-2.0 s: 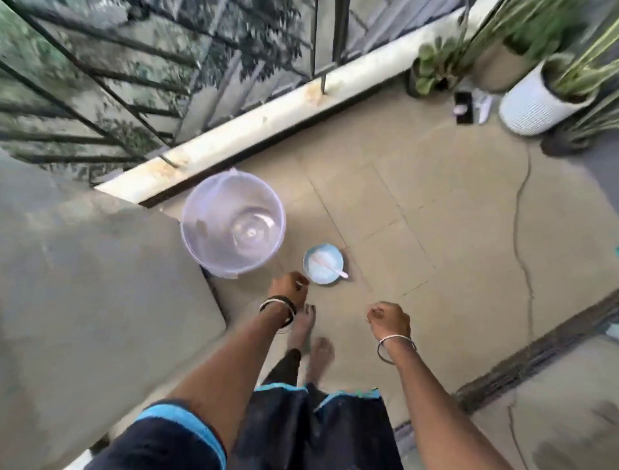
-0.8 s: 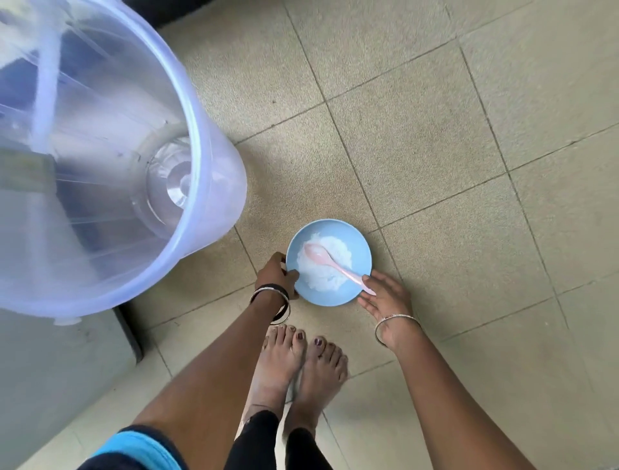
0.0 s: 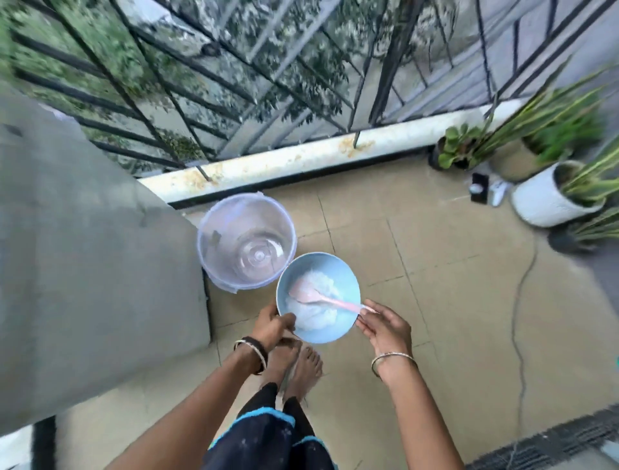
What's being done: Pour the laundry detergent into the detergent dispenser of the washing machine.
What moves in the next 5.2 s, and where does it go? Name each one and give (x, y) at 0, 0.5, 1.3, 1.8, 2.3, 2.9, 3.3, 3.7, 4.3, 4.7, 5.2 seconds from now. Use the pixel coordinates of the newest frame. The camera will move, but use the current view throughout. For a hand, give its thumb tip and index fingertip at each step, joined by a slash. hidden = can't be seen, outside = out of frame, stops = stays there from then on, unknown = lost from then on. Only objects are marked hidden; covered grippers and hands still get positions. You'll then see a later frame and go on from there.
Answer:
light blue bowl of detergent powder: (318, 298) (155, 373) outside outside outside outside outside outside outside outside outside
pink plastic spoon: (331, 300) (200, 354) outside outside outside outside outside outside outside outside outside
left hand: (293, 323)/(297, 309) (114, 447)/(158, 369) outside outside outside outside outside outside outside outside outside
right hand: (360, 313)/(364, 303) (263, 356)/(270, 331) outside outside outside outside outside outside outside outside outside

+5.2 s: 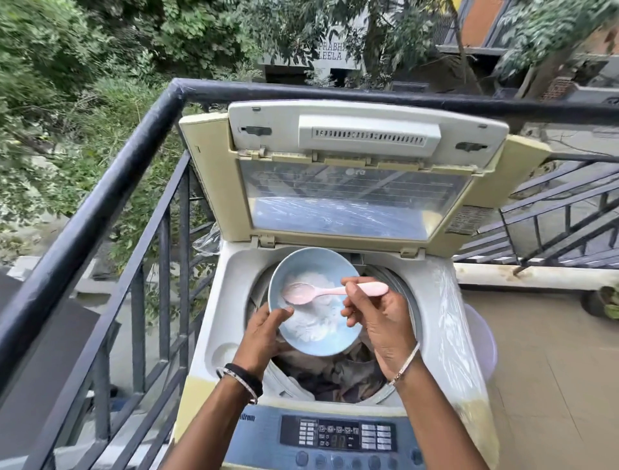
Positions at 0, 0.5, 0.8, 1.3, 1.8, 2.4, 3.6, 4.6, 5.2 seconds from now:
light blue bowl of detergent powder: (315, 301) (320, 302) (319, 305) (311, 296) (304, 293) (293, 297) (298, 295) (313, 302) (304, 294)
pink plastic spoon: (334, 291) (374, 290) (361, 293) (359, 286) (378, 265) (366, 251) (375, 260) (336, 298) (346, 285)
left hand: (292, 312)/(296, 314) (292, 293)/(295, 307) (296, 294)/(295, 310) (286, 286)/(292, 297) (283, 289)/(287, 297) (271, 294)/(277, 302) (278, 295)/(282, 302) (298, 302)/(297, 304) (284, 294)/(288, 301)
right hand: (350, 287)/(343, 283) (386, 285)/(381, 284) (375, 288)/(370, 288) (376, 282)/(371, 280) (394, 261)/(391, 262) (374, 242)/(371, 249) (387, 252)/(384, 257) (350, 295)/(344, 294) (365, 285)/(358, 282)

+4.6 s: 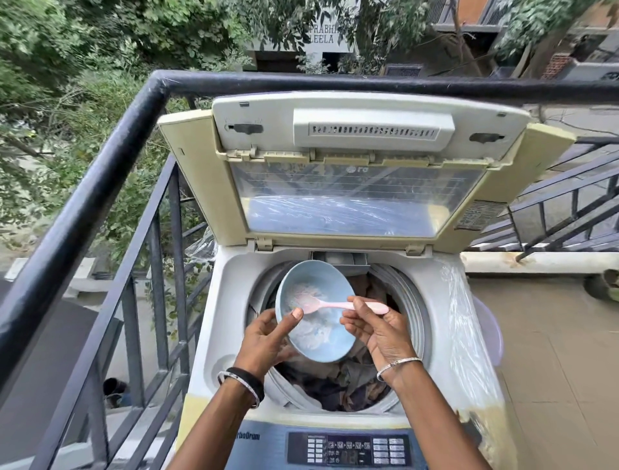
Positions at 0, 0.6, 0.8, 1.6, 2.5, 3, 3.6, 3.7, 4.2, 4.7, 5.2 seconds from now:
light blue bowl of detergent powder: (316, 311) (306, 302) (300, 303) (295, 305) (301, 309) (280, 309) (250, 306) (252, 304) (265, 299) (321, 319) (492, 404)
pink plastic spoon: (340, 305) (350, 291) (374, 274) (374, 249) (343, 296) (315, 311) (284, 304) (284, 302) (292, 302) (365, 347) outside
grey detergent dispenser drawer: (342, 261) (342, 261) (342, 261) (342, 261) (342, 261) (342, 261) (332, 259) (331, 253) (336, 257) stops
left hand: (300, 312)/(298, 313) (285, 305)/(289, 309) (280, 306)/(285, 310) (274, 305)/(278, 308) (278, 313)/(283, 317) (256, 319)/(261, 320) (221, 317)/(231, 314) (223, 315)/(232, 314) (234, 308)/(241, 307) (297, 339)/(297, 334) (503, 461)/(494, 449)
right hand: (356, 302)/(348, 300) (371, 290)/(363, 287) (393, 273)/(388, 271) (386, 230)/(385, 246) (356, 297)/(355, 293) (383, 278)/(360, 295) (371, 240)/(347, 261) (369, 233)/(346, 254) (367, 238)/(349, 260) (410, 341)/(389, 328) outside/(559, 458)

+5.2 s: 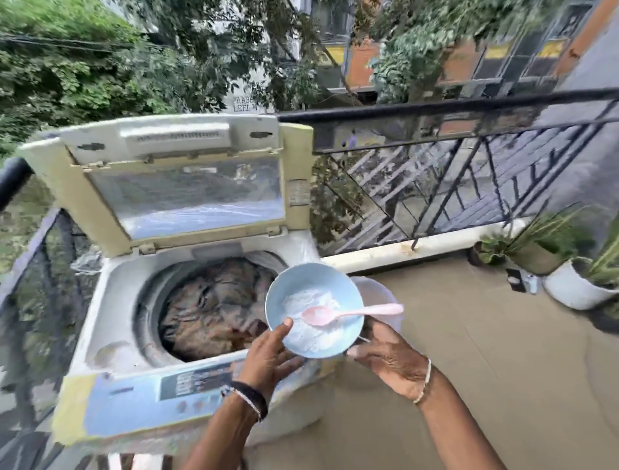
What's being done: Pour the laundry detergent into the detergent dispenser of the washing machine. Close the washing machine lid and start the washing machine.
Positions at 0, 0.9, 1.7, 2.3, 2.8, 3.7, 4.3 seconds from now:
light blue bowl of detergent powder: (314, 310) (482, 351) (422, 367) (418, 376) stops
pink plastic spoon: (351, 312) (514, 355) (431, 366) (427, 374) stops
left hand: (292, 324)/(297, 325) (447, 342)/(446, 338) (405, 367)/(402, 358) (398, 382)/(399, 372) (400, 387)/(404, 386) (423, 330)/(421, 338) (290, 339)/(294, 339)
right hand: (346, 354)/(336, 318) (504, 378)/(499, 366) (434, 386)/(431, 377) (430, 391)/(428, 380) (436, 404)/(432, 403) (455, 344)/(456, 347) (360, 347)/(351, 346)

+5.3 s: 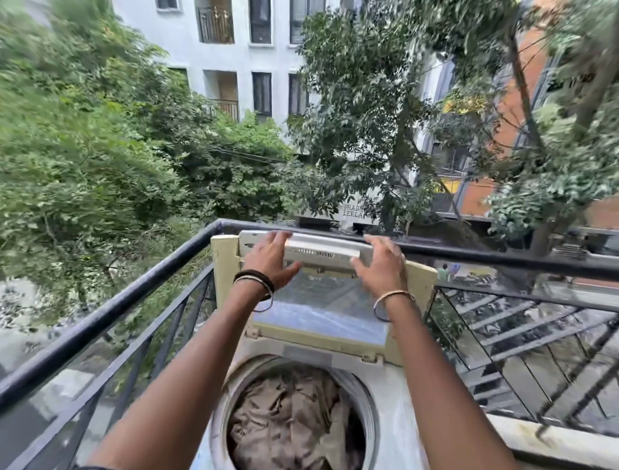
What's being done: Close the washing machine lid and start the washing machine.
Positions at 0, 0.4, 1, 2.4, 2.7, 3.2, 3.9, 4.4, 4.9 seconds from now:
folding washing machine lid with window: (321, 293) (319, 293) (312, 324) (294, 388) stops
left hand: (300, 263)/(289, 236) (302, 268)/(295, 230) (280, 331)/(280, 304) outside outside (254, 466)/outside (249, 461)/(253, 469) (248, 466)/(260, 464) outside/(267, 461)
right hand: (353, 259)/(365, 240) (331, 265)/(344, 239) (322, 342)/(331, 317) outside outside outside outside outside outside

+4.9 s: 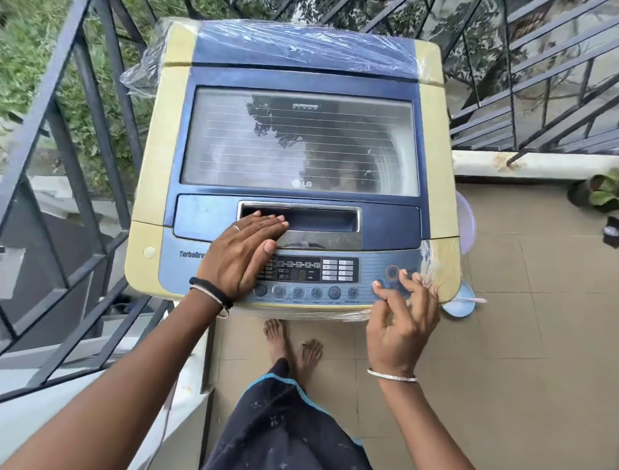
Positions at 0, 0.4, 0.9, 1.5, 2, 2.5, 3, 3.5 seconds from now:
left hand: (272, 237)/(285, 222) (261, 225)/(286, 223) (245, 214)/(282, 214) (244, 218)/(281, 213) (245, 219)/(284, 216) (253, 212)/(293, 218) (263, 207)/(289, 217) (277, 181)/(282, 209)
right hand: (391, 293)/(378, 289) (332, 237)/(318, 227) (301, 222)/(278, 231) (319, 220)/(292, 226) (318, 222)/(292, 228) (310, 216)/(285, 231) (307, 211)/(283, 227) (305, 195)/(283, 211)

